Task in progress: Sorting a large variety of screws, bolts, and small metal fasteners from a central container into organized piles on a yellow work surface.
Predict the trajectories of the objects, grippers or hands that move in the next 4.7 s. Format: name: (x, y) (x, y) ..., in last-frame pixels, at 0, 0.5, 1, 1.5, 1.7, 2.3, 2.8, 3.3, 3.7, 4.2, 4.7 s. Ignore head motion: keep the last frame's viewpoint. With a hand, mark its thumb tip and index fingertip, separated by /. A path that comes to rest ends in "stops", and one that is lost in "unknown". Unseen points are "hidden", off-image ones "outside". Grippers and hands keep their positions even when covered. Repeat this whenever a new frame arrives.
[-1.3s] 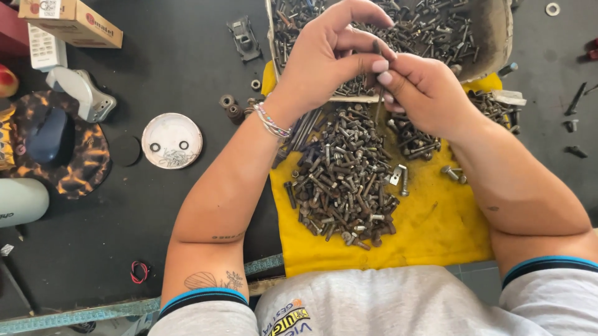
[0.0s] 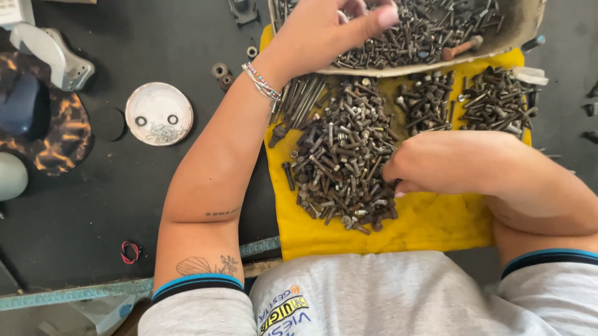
short dark bolt: hidden (424, 172) (446, 144) (420, 105) hidden hidden hidden hidden hidden hidden hidden
left hand: (388, 27)/outside outside outside outside outside outside (340, 277)/(337, 250) (324, 285)/(328, 279) (343, 135)/(365, 86) outside outside
right hand: (400, 198)/(410, 185) (423, 189)/(427, 182) (447, 164)/(436, 152) (414, 119)/(416, 107) (453, 86)/(446, 80) (460, 57)/(473, 20) (460, 67)/(467, 36) (481, 59)/(483, 32) (441, 74)/(447, 42) (446, 73)/(458, 36) (445, 69)/(460, 33)

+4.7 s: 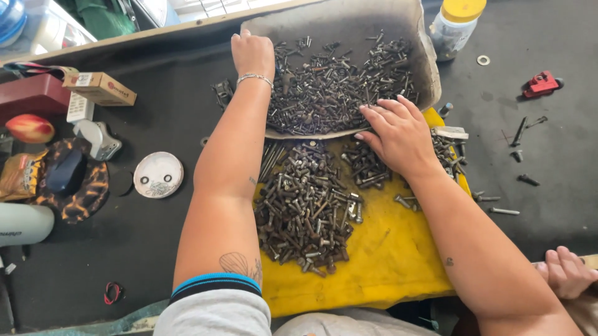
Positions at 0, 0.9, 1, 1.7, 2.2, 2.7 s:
left hand: (258, 54)/(265, 65) (272, 255)/(267, 233) (275, 252)/(269, 231) (263, 253)/(255, 230) (257, 207)/(247, 181) (251, 192)/(249, 170)
right hand: (357, 133)/(363, 108) (354, 137)/(358, 115) (356, 135)/(359, 113) (354, 137)/(358, 114) (363, 125)/(366, 123) (367, 124)/(369, 124)

